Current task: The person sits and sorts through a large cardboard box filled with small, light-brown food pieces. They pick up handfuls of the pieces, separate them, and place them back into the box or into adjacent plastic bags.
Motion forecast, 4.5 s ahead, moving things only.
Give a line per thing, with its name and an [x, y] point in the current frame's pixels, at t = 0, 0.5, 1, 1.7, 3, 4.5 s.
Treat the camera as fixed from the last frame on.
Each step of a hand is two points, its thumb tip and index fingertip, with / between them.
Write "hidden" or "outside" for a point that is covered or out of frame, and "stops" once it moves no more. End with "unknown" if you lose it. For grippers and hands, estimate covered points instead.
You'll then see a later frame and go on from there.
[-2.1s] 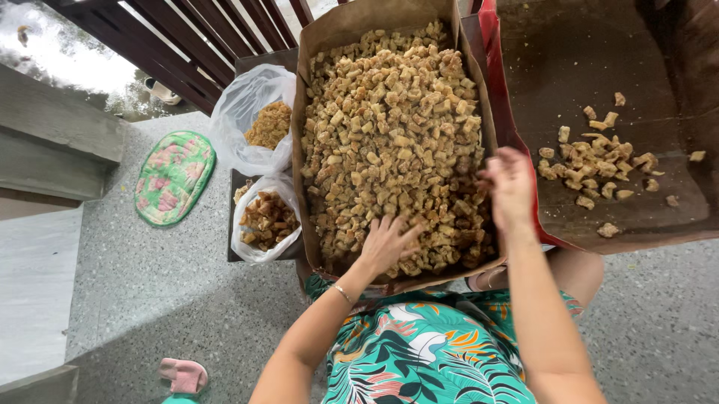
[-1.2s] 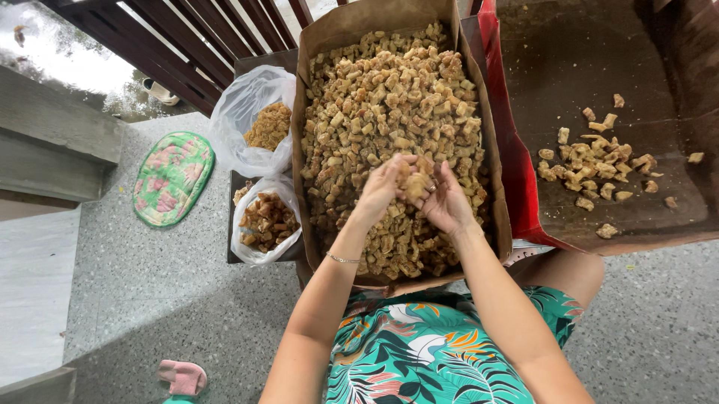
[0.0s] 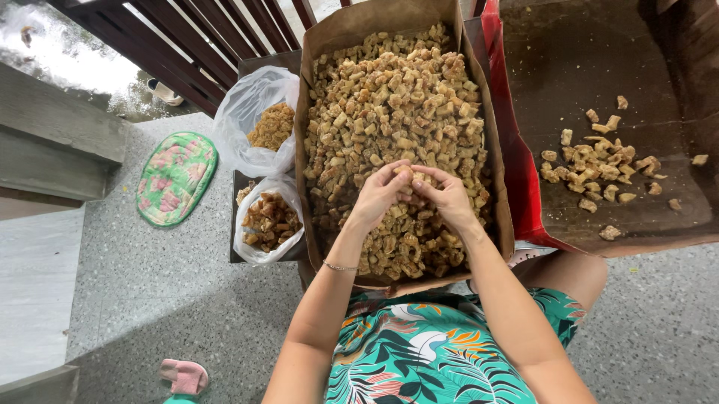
handful of light-brown food pieces: [416, 186] [426, 187] [423, 181] [426, 180] [431, 185] [431, 188]
left hand: [405, 171]/[410, 160] [416, 184]/[413, 161] [416, 185]/[416, 163] [415, 173]/[415, 164] [416, 172]/[419, 173] [419, 174]/[422, 169]
right hand: [416, 182]/[411, 168] [442, 171]/[422, 172] [426, 181]/[418, 171] [429, 177]/[421, 172] [420, 188]/[420, 175] [436, 168]/[424, 182]

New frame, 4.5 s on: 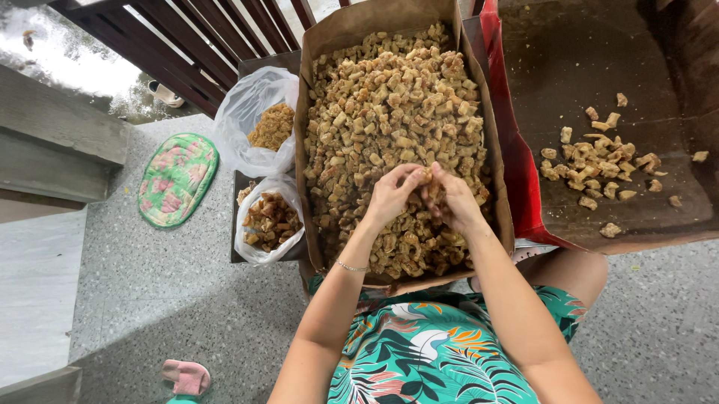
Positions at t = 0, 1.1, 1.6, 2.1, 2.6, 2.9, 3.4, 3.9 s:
handful of light-brown food pieces: [430, 187] [417, 191] [417, 193] [418, 188] [422, 183] [428, 184] [520, 163] hidden
left hand: [419, 173]/[422, 168] [412, 169]/[414, 177] [414, 174]/[411, 187] [391, 169]/[402, 189] [403, 171]/[410, 158] [408, 176]/[422, 155] [422, 212]/[430, 195] [452, 247]/[457, 215]
right hand: [436, 166]/[424, 181] [423, 173]/[411, 189] [427, 176]/[412, 192] [431, 165]/[424, 185] [459, 165]/[429, 157] [460, 163]/[429, 157] [572, 146]/[532, 144] [502, 167]/[511, 150]

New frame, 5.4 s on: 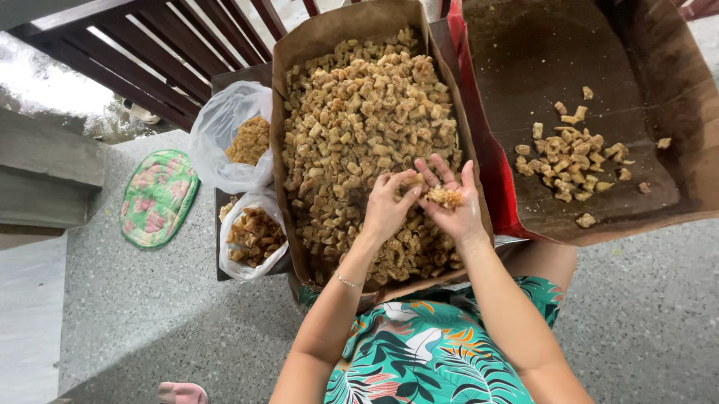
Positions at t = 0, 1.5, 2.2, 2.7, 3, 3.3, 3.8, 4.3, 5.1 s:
handful of light-brown food pieces: [440, 196] [420, 199] [418, 197] [407, 198] [407, 195] [416, 194] [411, 202] [407, 211] [405, 202]
left hand: [418, 190]/[413, 171] [407, 200]/[408, 184] [407, 206]/[408, 198] [395, 194]/[400, 200] [400, 199]/[400, 192] [399, 203]/[396, 189] [372, 192]/[366, 171] [383, 187]/[392, 173] [367, 178]/[378, 171]
right hand: [473, 162]/[436, 157] [442, 167]/[408, 167] [424, 175]/[416, 179] [413, 181]/[401, 184] [413, 181]/[404, 182] [434, 173]/[419, 180] [441, 169]/[414, 171] [423, 179]/[403, 186] [424, 179]/[404, 177]

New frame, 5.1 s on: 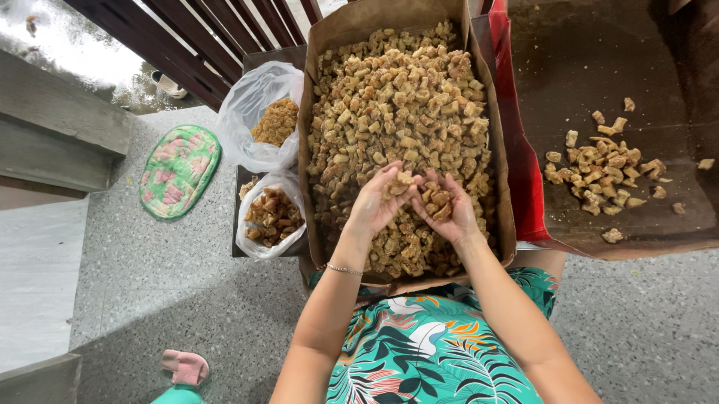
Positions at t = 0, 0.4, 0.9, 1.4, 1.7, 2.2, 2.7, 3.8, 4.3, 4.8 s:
handful of light-brown food pieces: [428, 196] [427, 197] [432, 192] [435, 194] [433, 196] [426, 203] [468, 197] hidden hidden hidden
left hand: [393, 168]/[404, 162] [413, 169]/[421, 170] [395, 155]/[406, 148] [423, 169]/[421, 149] [422, 165]/[426, 152] [429, 182]/[423, 177] [303, 188]/[290, 178] [385, 252]/[385, 234] [386, 236]/[389, 222] [375, 199]/[374, 178]
right hand: [449, 174]/[428, 171] [447, 169]/[418, 171] [457, 174]/[431, 162] [455, 175]/[428, 163] [452, 174]/[420, 168] [442, 171]/[411, 177] [487, 182]/[472, 169] [611, 156]/[646, 138] [413, 242]/[412, 230] [408, 231]/[402, 221]

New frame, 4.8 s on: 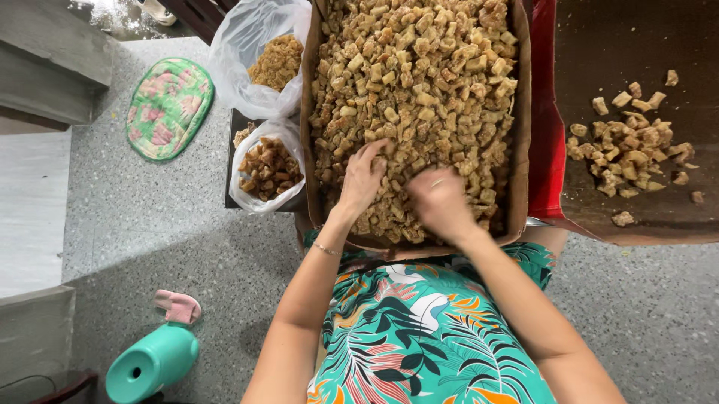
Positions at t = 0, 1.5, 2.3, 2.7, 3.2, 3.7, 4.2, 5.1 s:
handful of light-brown food pieces: hidden hidden [475, 174] [474, 180] [428, 169] [430, 168] [472, 158] [448, 173]
left hand: [384, 161]/[386, 138] [296, 153]/[295, 142] [404, 187]/[400, 164] [396, 201]/[405, 177] [412, 156]/[417, 135] [412, 153]/[421, 130] [410, 178]/[417, 163] [415, 163]/[420, 154]
right hand: [416, 198]/[410, 187] [461, 174]/[468, 164] [482, 178]/[476, 153] [489, 174]/[480, 152] [456, 139]/[425, 140] [456, 142]/[424, 135] [494, 136]/[476, 134] [477, 151]/[442, 139]

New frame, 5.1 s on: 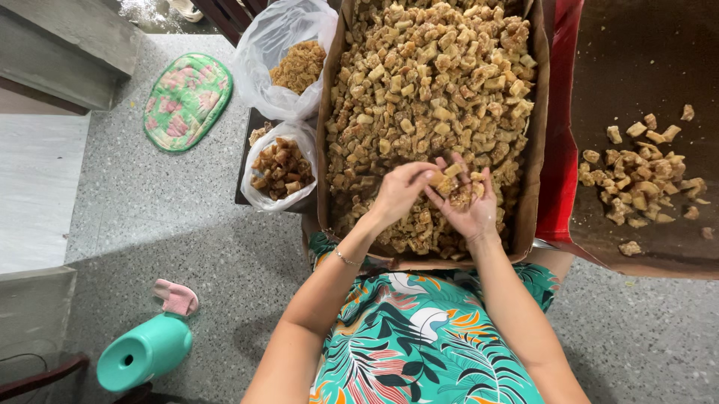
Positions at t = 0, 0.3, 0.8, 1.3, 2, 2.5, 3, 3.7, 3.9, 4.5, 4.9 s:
handful of light-brown food pieces: hidden hidden hidden hidden hidden hidden hidden [431, 158] [435, 162] [431, 179] [427, 187]
left hand: [428, 175]/[433, 166] [433, 188]/[442, 173] [455, 199]/[455, 187] [443, 186]/[446, 171] [425, 170]/[418, 140] [393, 171]/[390, 154] [400, 168]/[397, 159] [416, 163]/[422, 162] [421, 169]/[426, 166] [401, 149]/[422, 150] [401, 141]/[429, 135]
right hand: [489, 168]/[455, 153] [484, 166]/[452, 150] [489, 160]/[453, 143] [477, 166]/[453, 158] [644, 150]/[669, 146] [418, 167]/[418, 145] [419, 172]/[414, 150] [452, 169]/[447, 149] [469, 156]/[449, 148] [453, 158]/[431, 155] [448, 162]/[423, 155]

